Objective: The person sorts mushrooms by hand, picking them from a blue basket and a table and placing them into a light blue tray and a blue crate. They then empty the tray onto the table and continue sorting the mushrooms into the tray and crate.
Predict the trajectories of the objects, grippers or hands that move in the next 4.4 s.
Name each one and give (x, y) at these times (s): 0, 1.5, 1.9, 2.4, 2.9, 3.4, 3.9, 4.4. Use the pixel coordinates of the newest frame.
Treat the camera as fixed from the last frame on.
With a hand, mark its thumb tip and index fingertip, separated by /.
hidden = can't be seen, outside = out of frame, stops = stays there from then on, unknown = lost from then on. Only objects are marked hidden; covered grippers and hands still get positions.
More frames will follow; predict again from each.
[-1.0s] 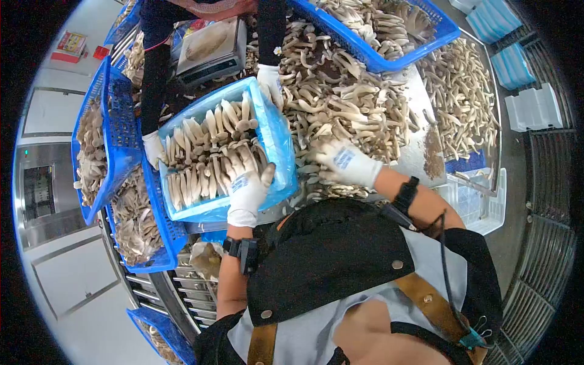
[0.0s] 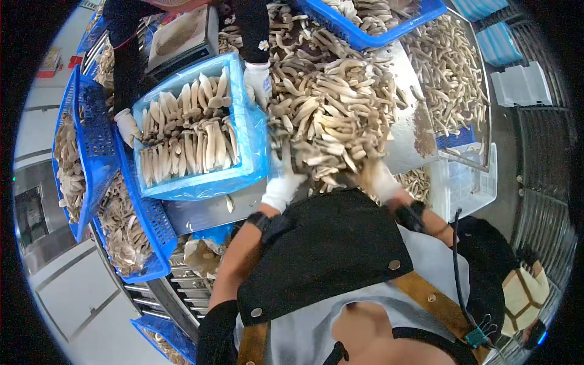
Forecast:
pile of loose mushrooms: (330, 123) (342, 97) stops
handful of mushrooms: hidden (297, 130) (291, 128) (302, 132) (298, 134) (301, 155) (272, 145) (296, 117)
left hand: (305, 175)/(284, 141) (309, 143)/(313, 137) (284, 127)/(297, 125) (292, 123)/(311, 123) (298, 130)/(316, 129) (318, 168)/(321, 157) (266, 137)/(265, 130) (295, 108)/(295, 103)
right hand: (357, 162)/(356, 152) (321, 137)/(318, 127) (329, 127)/(324, 118) (341, 141)/(334, 126) (371, 191)/(362, 170) (310, 150)/(304, 141) (304, 94)/(296, 87) (312, 115)/(305, 119)

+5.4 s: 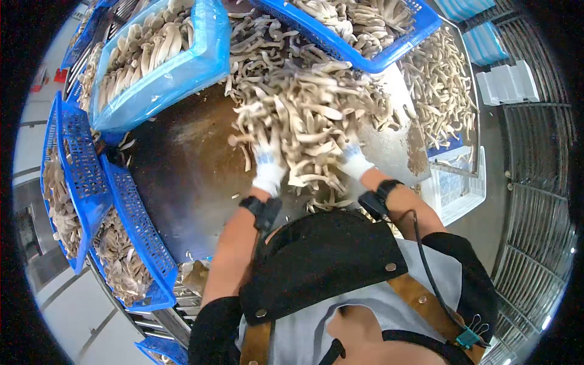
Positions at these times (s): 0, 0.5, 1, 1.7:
pile of loose mushrooms: (306, 119) (283, 103) (291, 100) (287, 110)
left hand: (285, 149)/(274, 121) (249, 166)/(229, 143) (282, 155)/(275, 142) (277, 191)/(248, 170)
right hand: (329, 156)/(327, 137) (337, 128)/(337, 100) (330, 139)/(331, 117) (309, 205)/(303, 203)

